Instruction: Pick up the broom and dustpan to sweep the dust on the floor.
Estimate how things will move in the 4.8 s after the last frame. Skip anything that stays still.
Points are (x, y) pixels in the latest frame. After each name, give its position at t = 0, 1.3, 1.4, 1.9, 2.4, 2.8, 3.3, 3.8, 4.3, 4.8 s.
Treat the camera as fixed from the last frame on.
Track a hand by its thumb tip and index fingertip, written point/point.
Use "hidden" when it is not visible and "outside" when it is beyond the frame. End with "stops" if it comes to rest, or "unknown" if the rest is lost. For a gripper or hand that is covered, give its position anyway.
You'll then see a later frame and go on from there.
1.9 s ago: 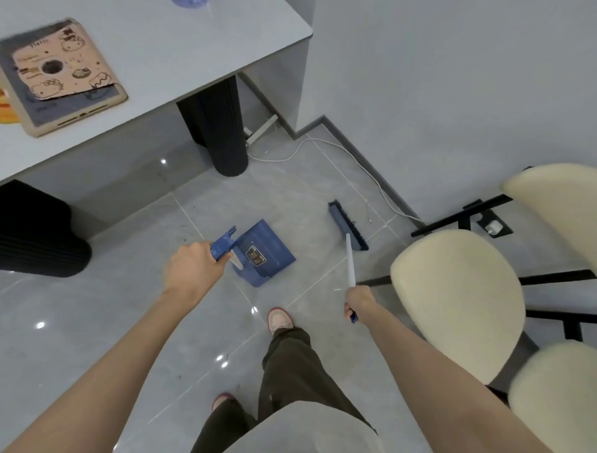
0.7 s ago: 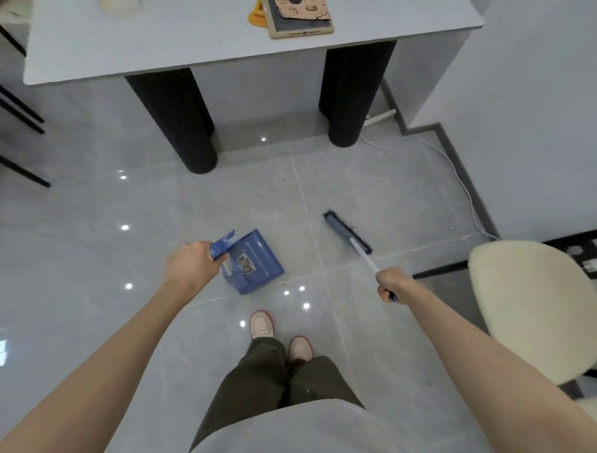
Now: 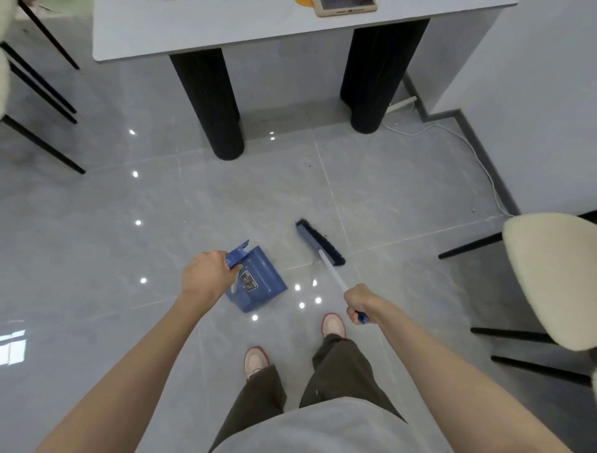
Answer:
blue long-handled dustpan: (254, 278) (195, 316) (196, 319) (196, 285) (135, 228) (126, 198) (125, 188) (131, 184) (134, 177) (111, 188)
blue broom with white handle: (326, 259) (245, 307) (238, 308) (226, 228) (177, 163) (176, 163) (158, 152) (178, 135) (160, 158) (120, 133)
left hand: (236, 261)/(223, 270) (173, 303)/(165, 319) (172, 301)/(164, 317) (159, 288)/(154, 306) (113, 234)/(105, 249) (101, 199)/(97, 212) (98, 182)/(92, 192) (99, 187)/(94, 199) (105, 179)/(98, 188) (75, 209)/(71, 220)
right hand: (357, 306)/(350, 306) (303, 334)/(301, 331) (298, 325)/(300, 321) (282, 252)/(280, 253) (219, 185)/(216, 193) (217, 184)/(217, 193) (205, 154)/(214, 166) (217, 150)/(211, 153) (208, 149)/(205, 153) (167, 140)/(169, 148)

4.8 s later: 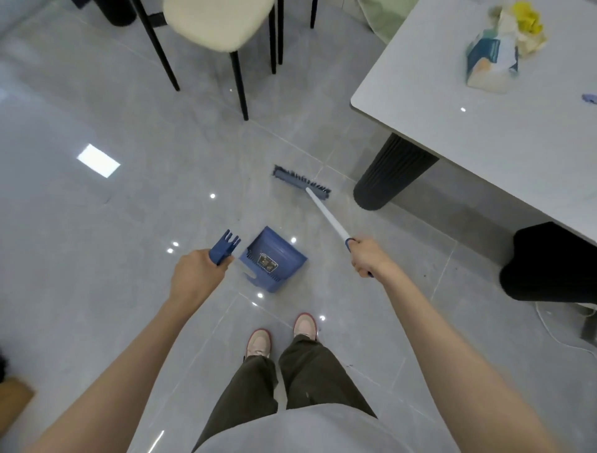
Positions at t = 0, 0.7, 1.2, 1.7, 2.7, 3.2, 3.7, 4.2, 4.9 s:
blue long-handled dustpan: (271, 260) (231, 274) (190, 269) (170, 305) (139, 318) (136, 317) (135, 334) (149, 367) outside
blue broom with white handle: (316, 201) (267, 279) (254, 244) (237, 264) (188, 291) (166, 245) (195, 294) (218, 346) (246, 357)
left hand: (227, 257)/(217, 273) (191, 257)/(184, 273) (156, 270)/(143, 290) (131, 289)/(119, 309) (110, 297)/(97, 315) (101, 303)/(92, 321) (97, 314)/(89, 332) (109, 357)/(102, 375) outside
right hand: (352, 242)/(347, 252) (320, 300)/(321, 305) (307, 272)/(303, 274) (273, 308)/(271, 319) (242, 317)/(243, 323) (224, 280)/(229, 289) (250, 336)/(248, 348) (278, 374)/(275, 379) (287, 392)/(284, 397)

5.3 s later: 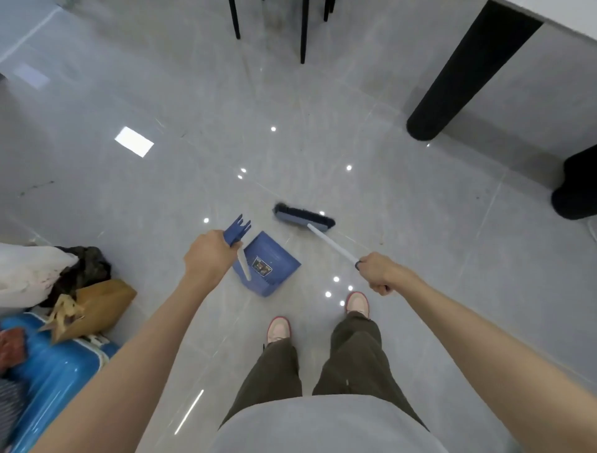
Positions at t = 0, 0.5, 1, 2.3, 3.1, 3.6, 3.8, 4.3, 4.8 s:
blue long-handled dustpan: (265, 264) (256, 278) (284, 293) (287, 311) (266, 277) (254, 238) (264, 231) (275, 212) (246, 175)
blue broom with white handle: (317, 233) (324, 254) (394, 294) (363, 354) (318, 288) (332, 256) (309, 248) (318, 171) (318, 160)
left hand: (234, 240)/(227, 252) (230, 257)/(216, 267) (256, 263)/(248, 256) (272, 285)/(253, 285) (249, 251)/(232, 259) (242, 212)/(226, 217) (249, 206)/(235, 210) (259, 183)/(245, 187) (226, 147)/(216, 154)
right hand: (367, 271)/(364, 280) (388, 301)/(384, 304) (421, 351)/(422, 359) (358, 415)/(352, 424) (349, 366)/(349, 367) (343, 311)/(344, 307) (326, 301)/(323, 300) (357, 230)/(357, 225) (332, 206)/(328, 196)

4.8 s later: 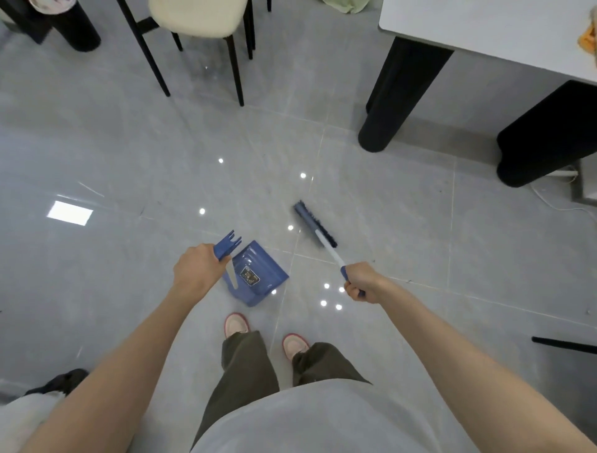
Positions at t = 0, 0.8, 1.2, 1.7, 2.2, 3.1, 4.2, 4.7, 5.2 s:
blue long-handled dustpan: (254, 274) (195, 208) (207, 144) (229, 62) (227, 34) outside outside outside outside
blue broom with white handle: (324, 241) (233, 175) (273, 109) (314, 55) (301, 42) outside outside outside outside
left hand: (225, 254)/(216, 263) (178, 186)/(167, 197) (182, 126)/(168, 134) (212, 50)/(200, 53) (219, 19)/(210, 24) outside outside outside outside
right hand: (351, 281)/(349, 278) (276, 213)/(269, 215) (298, 147)/(296, 145) (328, 97)/(323, 88) (296, 79)/(290, 69) outside outside outside outside

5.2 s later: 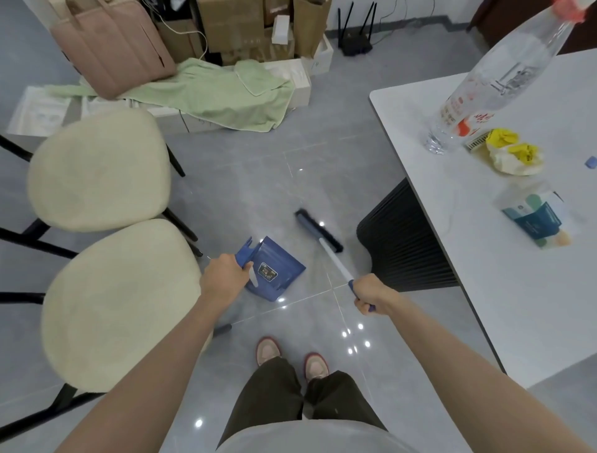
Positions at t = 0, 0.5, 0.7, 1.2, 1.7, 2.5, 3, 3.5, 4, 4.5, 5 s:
blue long-handled dustpan: (271, 269) (275, 264) (271, 246) (277, 146) (293, 54) outside outside outside outside outside outside
blue broom with white handle: (327, 249) (306, 243) (298, 206) (307, 93) (325, 12) outside outside outside outside outside (574, 13)
left hand: (250, 262)/(238, 269) (258, 247)/(246, 259) (249, 230)/(237, 242) (255, 135)/(245, 147) (274, 37)/(266, 50) outside outside outside outside outside outside
right hand: (360, 293)/(361, 289) (369, 255)/(367, 262) (354, 227)/(353, 236) (330, 139)/(335, 129) (338, 53)/(337, 43) (412, 21)/(408, 15) outside/(469, 4) outside outside (580, 16)/(570, 24) (560, 19)/(553, 29)

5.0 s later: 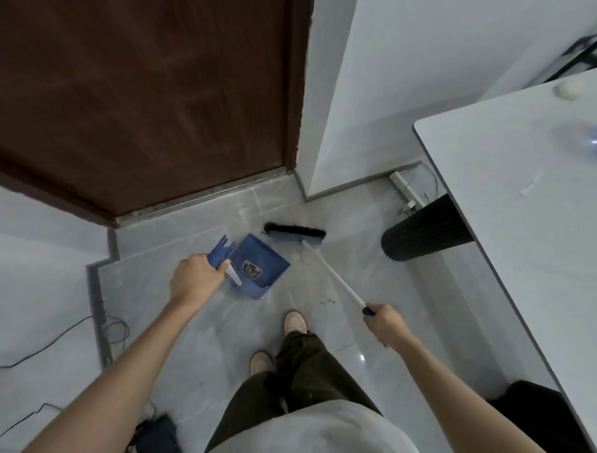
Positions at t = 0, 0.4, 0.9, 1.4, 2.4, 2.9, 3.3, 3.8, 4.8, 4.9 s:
blue long-handled dustpan: (255, 267) (265, 289) (266, 288) (269, 305) (338, 377) (362, 396) (369, 423) outside outside outside
blue broom with white handle: (312, 251) (338, 226) (323, 258) (332, 294) (388, 400) (474, 384) (477, 396) outside outside outside
left hand: (225, 260)/(215, 271) (242, 272)/(232, 263) (253, 263)/(238, 262) (262, 279)/(246, 280) (347, 338)/(328, 335) (338, 385)/(316, 381) (333, 421)/(313, 414) outside outside outside
right hand: (369, 315)/(364, 310) (379, 292)/(376, 290) (360, 309)/(354, 312) (392, 362)/(386, 349) outside outside/(481, 451) outside outside outside outside

